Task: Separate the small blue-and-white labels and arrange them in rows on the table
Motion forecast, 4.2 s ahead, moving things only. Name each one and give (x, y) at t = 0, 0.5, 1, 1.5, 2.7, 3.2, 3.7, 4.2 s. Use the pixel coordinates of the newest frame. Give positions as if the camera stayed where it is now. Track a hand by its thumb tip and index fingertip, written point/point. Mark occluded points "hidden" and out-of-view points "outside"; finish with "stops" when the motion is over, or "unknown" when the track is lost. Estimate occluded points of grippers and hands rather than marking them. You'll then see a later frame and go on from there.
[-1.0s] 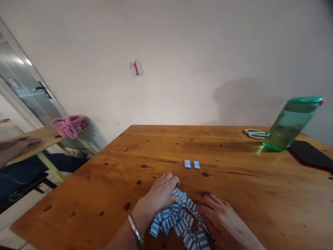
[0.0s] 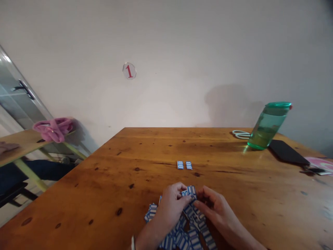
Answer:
small stack of blue-and-white labels: (185, 193) (187, 196) (182, 193) (175, 185) (176, 185) (182, 190) (192, 192) (194, 193)
left hand: (192, 197)/(191, 197) (190, 189)/(187, 203) (185, 188)/(179, 190) (172, 179)/(176, 181) (175, 181)/(177, 183) (185, 188)/(184, 190) (195, 192)/(193, 193) (199, 192)/(199, 195)
right hand: (192, 202)/(193, 204) (193, 198)/(194, 205) (195, 197)/(192, 203) (198, 205)/(202, 212) (199, 220)/(190, 218) (202, 191)/(204, 201) (197, 194)/(201, 205) (198, 194)/(203, 206)

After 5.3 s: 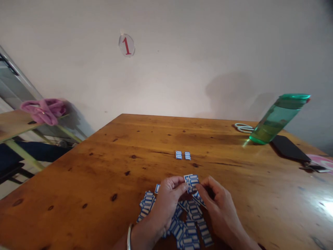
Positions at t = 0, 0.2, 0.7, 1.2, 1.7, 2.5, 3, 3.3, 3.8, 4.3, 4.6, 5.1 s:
small stack of blue-and-white labels: (191, 183) (192, 183) (192, 182) (192, 182) (172, 168) (176, 172) (181, 178) (184, 182) (192, 187) (196, 187) (195, 187) (173, 169)
left hand: (195, 184)/(195, 186) (197, 185)/(197, 186) (197, 185)/(198, 186) (197, 186)/(197, 188) (173, 167)/(171, 168) (178, 171)/(177, 175) (185, 176)/(183, 180) (187, 181)/(187, 185) (193, 188)/(198, 191) (195, 190)/(203, 191) (194, 189)/(200, 195) (175, 168)/(175, 172)
right hand: (196, 184)/(201, 196) (196, 185)/(200, 197) (196, 186)/(200, 197) (196, 187)/(200, 198) (195, 197)/(191, 197) (201, 217)/(190, 207) (195, 190)/(195, 200) (198, 184)/(201, 195) (197, 188)/(204, 198) (197, 189)/(203, 198) (196, 187)/(202, 196) (187, 195)/(183, 195)

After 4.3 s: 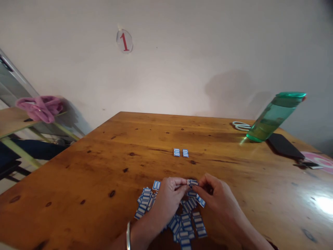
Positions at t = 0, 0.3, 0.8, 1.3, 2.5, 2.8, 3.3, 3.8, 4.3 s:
small stack of blue-and-white labels: (193, 183) (192, 183) (170, 166) (164, 162) (183, 180) (186, 180) (154, 156) (154, 156) (157, 159)
left hand: (192, 186)/(199, 187) (191, 185)/(197, 191) (172, 165)/(172, 168) (164, 161)/(166, 162) (183, 180)/(190, 185) (186, 182)/(192, 187) (154, 156)/(153, 155) (154, 156)/(154, 156) (157, 158)/(156, 158)
right hand: (194, 185)/(200, 193) (193, 183)/(198, 192) (184, 191)/(180, 191) (175, 183)/(171, 179) (188, 180)/(194, 187) (188, 181)/(193, 187) (180, 178)/(179, 183) (172, 182)/(168, 185) (176, 181)/(170, 184)

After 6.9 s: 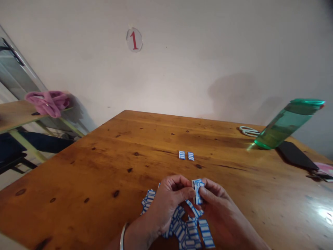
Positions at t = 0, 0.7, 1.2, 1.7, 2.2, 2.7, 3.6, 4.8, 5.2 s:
small stack of blue-and-white labels: (197, 191) (201, 194) (200, 188) (195, 183) (201, 172) (196, 177) (190, 181) stops
left hand: (200, 189)/(193, 192) (199, 193)/(194, 195) (198, 191)/(194, 193) (194, 187)/(188, 192) (191, 190)/(197, 185) (190, 188)/(191, 191) (182, 198)/(182, 176) (185, 205)/(184, 178) (187, 209)/(184, 178)
right hand: (199, 188)/(198, 192) (203, 191)/(202, 196) (201, 187)/(203, 191) (196, 187)/(197, 191) (203, 175)/(202, 176) (198, 177)/(196, 181) (195, 182)/(192, 185) stops

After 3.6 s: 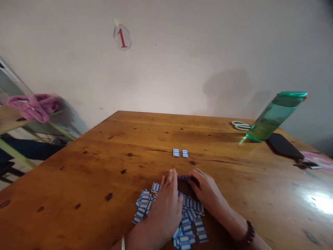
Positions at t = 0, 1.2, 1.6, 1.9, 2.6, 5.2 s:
small stack of blue-and-white labels: (183, 178) (183, 178) (184, 179) (185, 178) (185, 176) (195, 156)
left hand: (177, 196)/(176, 173) (180, 202)/(179, 175) (182, 206)/(179, 176) (183, 208)/(180, 176) (183, 183)/(181, 178) (166, 169)/(172, 170)

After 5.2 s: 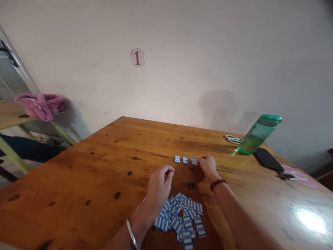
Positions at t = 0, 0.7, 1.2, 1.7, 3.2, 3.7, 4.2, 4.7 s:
loose pile of blue-and-white labels: (180, 217) (180, 217) (169, 215) (173, 216) (183, 223) (183, 220) (186, 219) (186, 219)
blue-and-white label piece: hidden hidden hidden hidden (179, 193) (179, 193) (182, 192) (183, 186)
left hand: (171, 172)/(176, 173) (157, 176)/(159, 180) (160, 176)/(162, 179) (160, 176)/(162, 180) (170, 182)/(171, 185) (170, 182)/(171, 185) (181, 193)/(180, 186) (181, 186)/(185, 189)

